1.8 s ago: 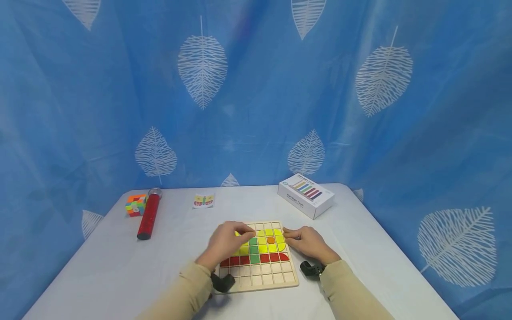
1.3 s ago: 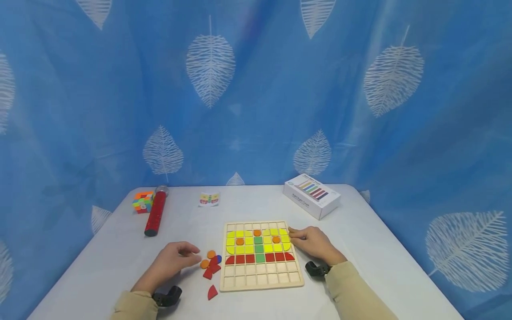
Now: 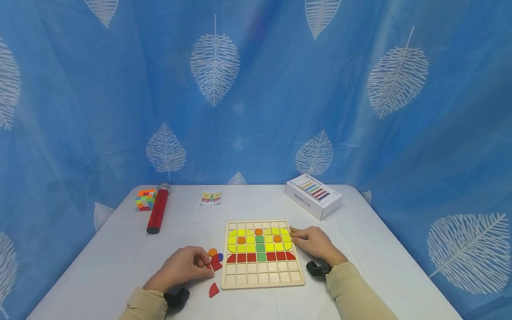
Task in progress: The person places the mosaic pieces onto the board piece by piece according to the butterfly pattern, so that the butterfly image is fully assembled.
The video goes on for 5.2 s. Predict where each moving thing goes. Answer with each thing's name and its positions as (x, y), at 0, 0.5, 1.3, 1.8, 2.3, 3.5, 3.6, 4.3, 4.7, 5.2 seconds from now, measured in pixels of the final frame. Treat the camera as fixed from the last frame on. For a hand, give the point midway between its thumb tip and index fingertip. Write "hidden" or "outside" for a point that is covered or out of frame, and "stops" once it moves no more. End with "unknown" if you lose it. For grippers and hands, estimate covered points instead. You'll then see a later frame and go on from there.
red quarter-circle mosaic piece: (209, 269) (209, 269) (210, 265) (219, 269) (229, 271) stops
orange round mosaic piece: (206, 259) (206, 259) (206, 259) (206, 259) (206, 259) (206, 259) (206, 259) (207, 255) (240, 262) (242, 268)
left hand: (212, 272) (211, 267) (210, 269) (221, 272) (230, 273) (207, 246) (203, 248) (211, 256) (242, 264) (245, 269)

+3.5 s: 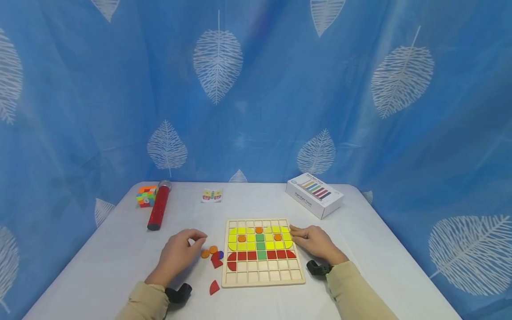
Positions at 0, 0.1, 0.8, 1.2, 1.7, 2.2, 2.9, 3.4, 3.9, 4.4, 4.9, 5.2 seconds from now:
orange round mosaic piece: (206, 253) (206, 253) (208, 253) (242, 260) (243, 266) stops
red quarter-circle mosaic piece: (218, 263) (218, 263) (218, 263) (218, 263) (218, 263) (218, 263) (218, 263) (216, 265) (213, 261) (214, 258) (230, 263) (249, 268)
left hand: (208, 244) (204, 246) (212, 253) (243, 262) (246, 267) (211, 241) (221, 269) (217, 269) (216, 267) (214, 264) (230, 270) (250, 275)

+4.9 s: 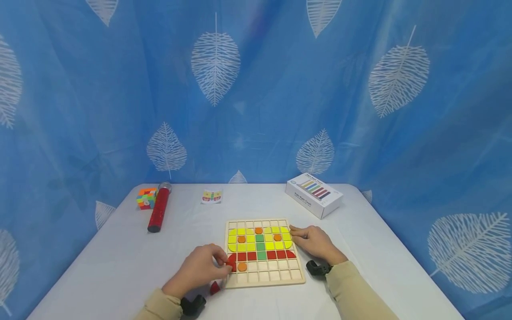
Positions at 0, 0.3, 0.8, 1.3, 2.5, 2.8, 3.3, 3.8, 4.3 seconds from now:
red quarter-circle mosaic piece: (230, 264) (249, 268) stops
blue semicircle mosaic piece: hidden hidden hidden hidden hidden (217, 262) (247, 268) (265, 266) hidden
left hand: (230, 270) (249, 275) (252, 272) (253, 269) (221, 269) (219, 268) (249, 271) (269, 271) (266, 267)

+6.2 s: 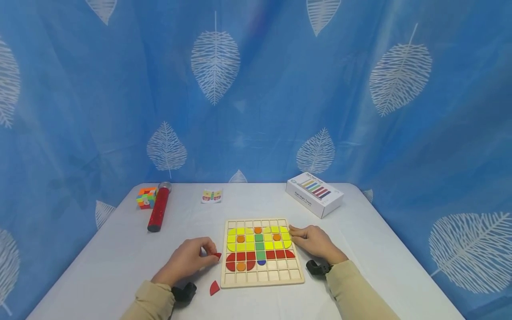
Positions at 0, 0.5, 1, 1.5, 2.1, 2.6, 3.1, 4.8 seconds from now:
red quarter-circle mosaic piece: (218, 255) (261, 259) (272, 268) (273, 266) stops
orange round mosaic piece: (211, 247) (211, 247) (211, 247) (211, 247) (211, 247) (211, 247) (212, 247) (283, 264)
left hand: (219, 260) (262, 264) (274, 272) (275, 272) (266, 261) (203, 241) (213, 248) (281, 258)

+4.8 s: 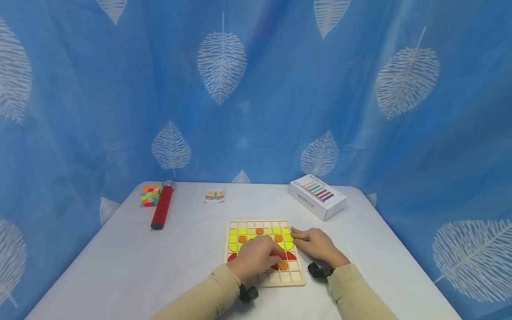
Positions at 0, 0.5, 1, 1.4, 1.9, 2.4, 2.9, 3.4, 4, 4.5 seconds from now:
red quarter-circle mosaic piece: (215, 287) (215, 287) (209, 271) (209, 267) (209, 267) (208, 269) (247, 269) (289, 263) stops
left hand: (282, 259) (215, 279) (215, 279) (211, 266) (212, 271) (210, 275) (251, 275) (295, 270) (298, 269) (294, 262)

